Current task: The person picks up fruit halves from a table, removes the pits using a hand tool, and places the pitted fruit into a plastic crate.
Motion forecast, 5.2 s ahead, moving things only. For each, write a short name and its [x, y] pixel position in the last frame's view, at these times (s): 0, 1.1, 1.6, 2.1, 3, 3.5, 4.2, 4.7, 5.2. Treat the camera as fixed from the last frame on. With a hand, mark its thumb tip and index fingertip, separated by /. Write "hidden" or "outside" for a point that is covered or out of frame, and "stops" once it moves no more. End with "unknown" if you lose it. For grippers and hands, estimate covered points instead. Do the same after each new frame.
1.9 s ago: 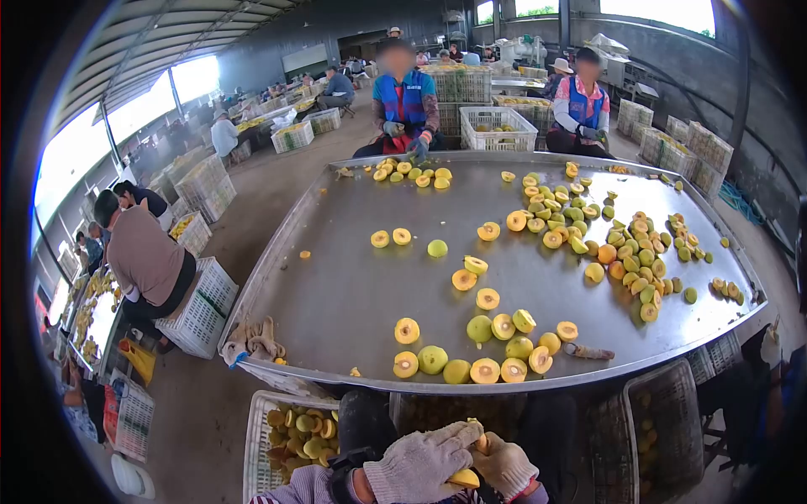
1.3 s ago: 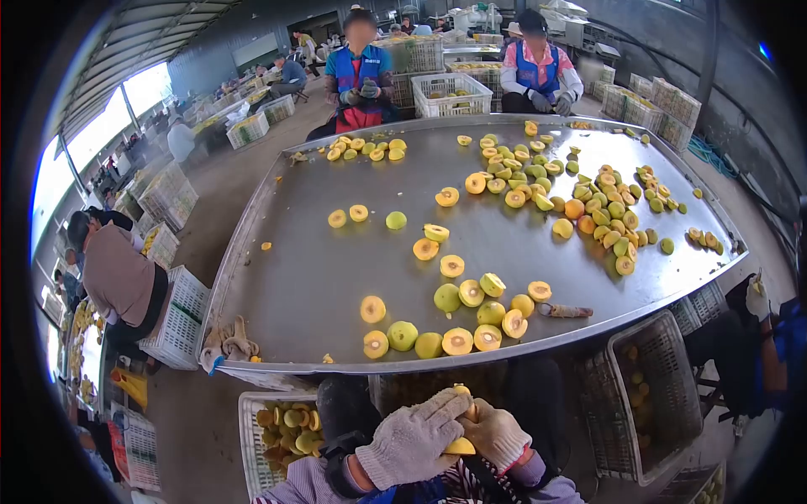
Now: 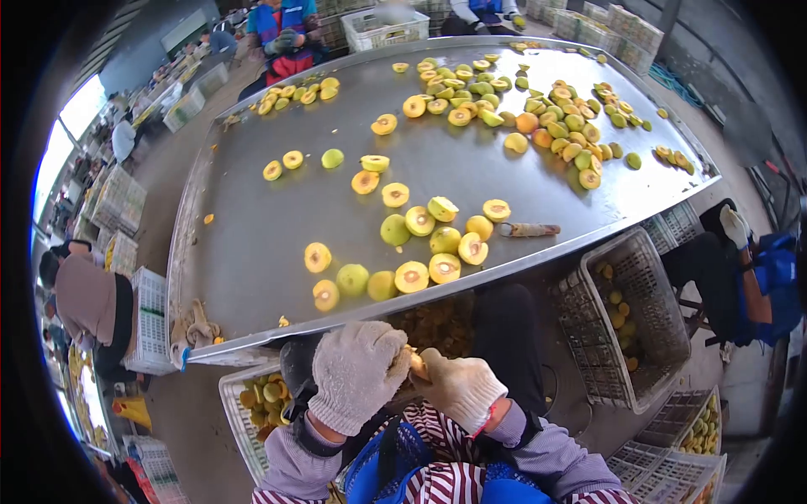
pitting tool with metal loop: [415, 363] hidden hidden [533, 349] [346, 417] [368, 422] [431, 427] [446, 444] [414, 381]
orange-yellow peach half: hidden hidden hidden hidden [300, 372] [331, 419] [402, 411] [450, 401] hidden

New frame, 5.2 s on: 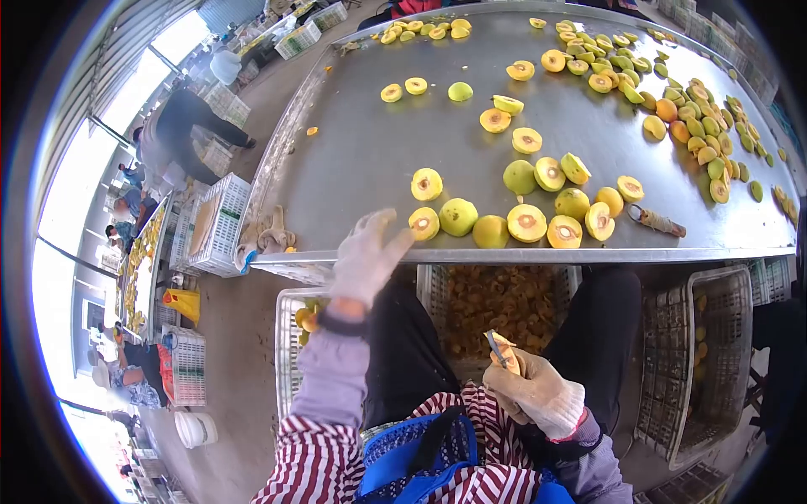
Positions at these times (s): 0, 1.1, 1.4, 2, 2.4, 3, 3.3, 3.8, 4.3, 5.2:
pitting tool with metal loop: [502, 353] [514, 354] [525, 368] [524, 385] [526, 329] [531, 331] [533, 333] [513, 349] [522, 340] [542, 346]
yellow peach half: [424, 224] [508, 327] [512, 326] [520, 326] hidden hidden hidden hidden hidden hidden
yellow-green peach half: [490, 232] [490, 232] [490, 232] [490, 232] [490, 232] [488, 198] [506, 289] [499, 292] [511, 319] [541, 317]
left hand: [406, 233]/[390, 221] [493, 320]/[516, 282] [537, 316]/[543, 300] [509, 262]/[551, 288] [401, 259]/[396, 245] [503, 196]/[495, 178] [519, 267]/[527, 263] [523, 285]/[512, 250] [505, 273]/[532, 291] [543, 302]/[551, 289]
right hand: [485, 374]/[491, 383] [492, 371]/[512, 362] [497, 374]/[503, 377] [525, 414]/[486, 401] [512, 343]/[516, 351] [517, 344]/[521, 346] [517, 340]/[531, 337] [501, 355]/[523, 352] [506, 354]/[526, 352] [516, 356]/[520, 370]

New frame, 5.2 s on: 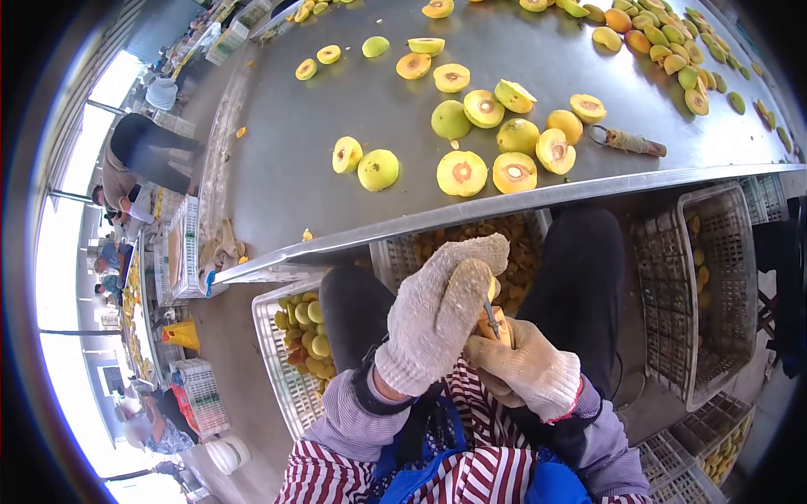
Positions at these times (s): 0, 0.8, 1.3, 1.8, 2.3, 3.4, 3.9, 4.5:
pitting tool with metal loop: [496, 326] [505, 341] [511, 351] [490, 347] [459, 323] [473, 325] [470, 344] [468, 338]
green-skinned peach half: [378, 170] [378, 170] [378, 170] [378, 170] [378, 170] [430, 273] [454, 305] [437, 306]
left hand: [479, 278]/[492, 254] [543, 330]/[553, 291] [540, 317]/[554, 282] [454, 240]/[510, 255] [320, 249]/[314, 232] [415, 251]/[431, 227] [464, 312]/[466, 272] [455, 319]/[452, 278]
right hand: [462, 345]/[475, 358] [490, 378]/[484, 383] [501, 377]/[480, 376] [471, 364]/[470, 366] [440, 345]/[450, 340] [458, 343]/[480, 337] [462, 351]/[488, 347] [462, 349]/[489, 345]

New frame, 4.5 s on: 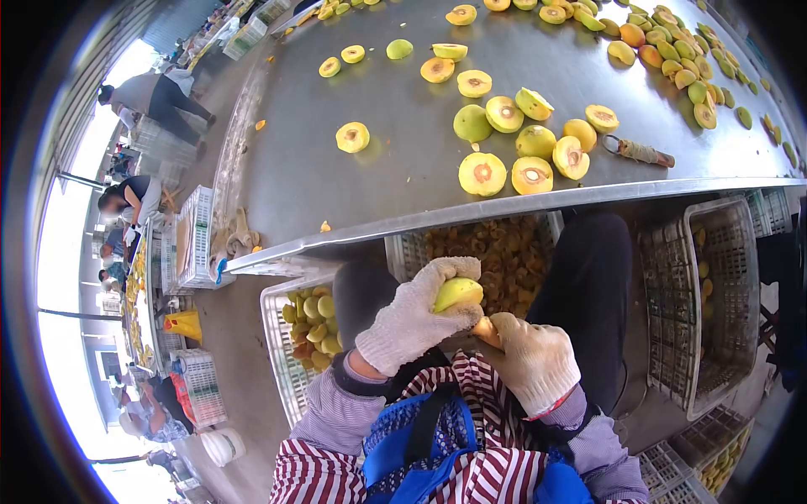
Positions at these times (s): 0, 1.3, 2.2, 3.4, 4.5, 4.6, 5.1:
pitting tool with metal loop: [484, 330] [549, 308] [497, 324] [513, 339] [521, 344] [520, 348] [515, 332]
green-skinned peach half: [458, 296] [506, 287] [479, 300] [499, 293] [525, 293] stops
left hand: [473, 310]/[471, 271] [489, 281]/[479, 228] [445, 294]/[464, 246] [523, 289]/[514, 263] [546, 304]/[561, 265] [538, 313]/[556, 258] [507, 266]/[540, 248]
right hand: [478, 341]/[504, 337] [514, 320]/[516, 314] [480, 343]/[491, 324] [489, 361]/[499, 378] [515, 363]/[513, 376] [516, 365]/[506, 379] [500, 357]/[508, 373]

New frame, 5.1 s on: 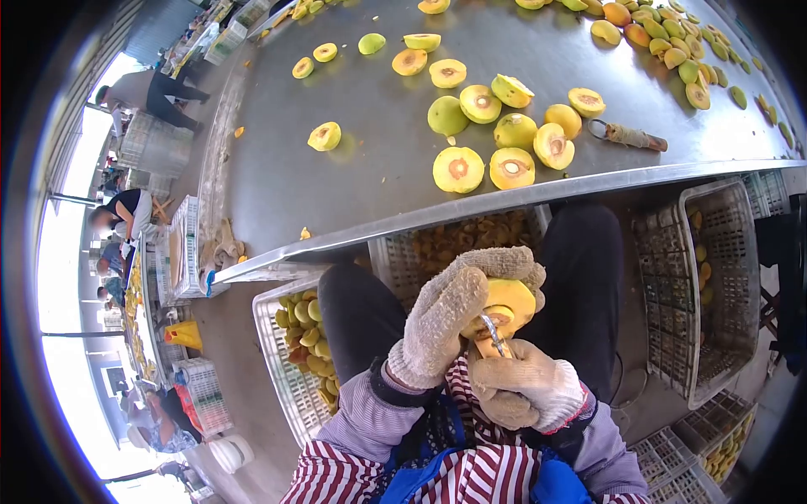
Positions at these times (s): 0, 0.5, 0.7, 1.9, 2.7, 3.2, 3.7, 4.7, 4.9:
pitting tool with metal loop: [493, 344] [517, 341] [496, 329] [474, 308] [391, 330] [345, 353] [330, 360] [399, 247] [387, 174]
green-skinned peach half: [498, 309] [459, 289] [357, 297] hidden hidden hidden hidden hidden hidden
yellow peach half: [324, 137] [324, 137] [324, 137] [256, 267] [229, 372] [224, 336] [250, 342] [348, 177] [348, 177]
pile of pitted peach halves: [306, 338] [306, 338] [306, 338] [306, 338] [306, 338] [306, 338] [306, 338] [309, 361] [310, 360]
left hand: [476, 280]/[517, 254] [410, 236]/[475, 236] [314, 276]/[356, 253] [246, 273]/[251, 228] [210, 378]/[218, 352] [192, 352]/[201, 327] [219, 360]/[221, 335] [338, 418]/[335, 412] [300, 366]/[283, 354]
right hand: [477, 372]/[486, 387] [507, 382]/[515, 387] [482, 364]/[493, 374] [462, 326]/[455, 333] [387, 344]/[395, 355] [345, 372]/[351, 373] [322, 372]/[345, 376] [392, 257]/[403, 269] [379, 196]/[399, 207]

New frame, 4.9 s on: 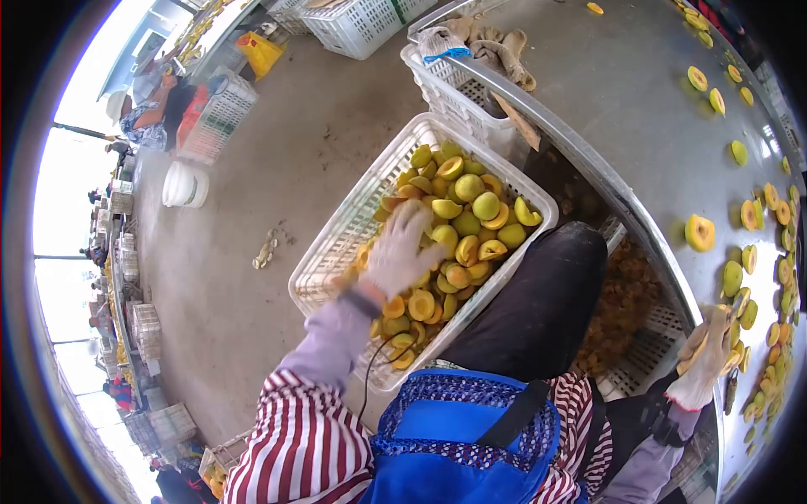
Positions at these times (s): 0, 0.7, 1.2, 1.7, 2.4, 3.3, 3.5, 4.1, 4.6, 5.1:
pitting tool with metal loop: [735, 310] [723, 297] [723, 295] [722, 298] [719, 299] [715, 304] [707, 316] [692, 392] [695, 425] [680, 422]
yellow peach half: [700, 232] [700, 232] [700, 232] [700, 232] [700, 232] [700, 232] [700, 232] [719, 272] [712, 390] [702, 417]
pile of pitted peach halves: [441, 246] [441, 238] [447, 236] [440, 234] [441, 228] stops
left hand: [440, 249]/[428, 212] [417, 326]/[420, 309] [508, 233]/[507, 195] [414, 353]/[431, 333] [465, 272]/[465, 245] [529, 314]/[535, 291] [650, 304]/[664, 274] [727, 280]/[721, 248] [722, 393]/[731, 360] [730, 407]/[721, 373]
right hand: [720, 306]/[705, 311] [715, 297]/[699, 308] [713, 293]/[699, 306] [712, 296]/[699, 310] [709, 293]/[694, 305] [705, 297]/[696, 302] [694, 323]/[692, 316] [684, 394]/[682, 375] [684, 429]/[686, 407] [663, 437]/[671, 427]

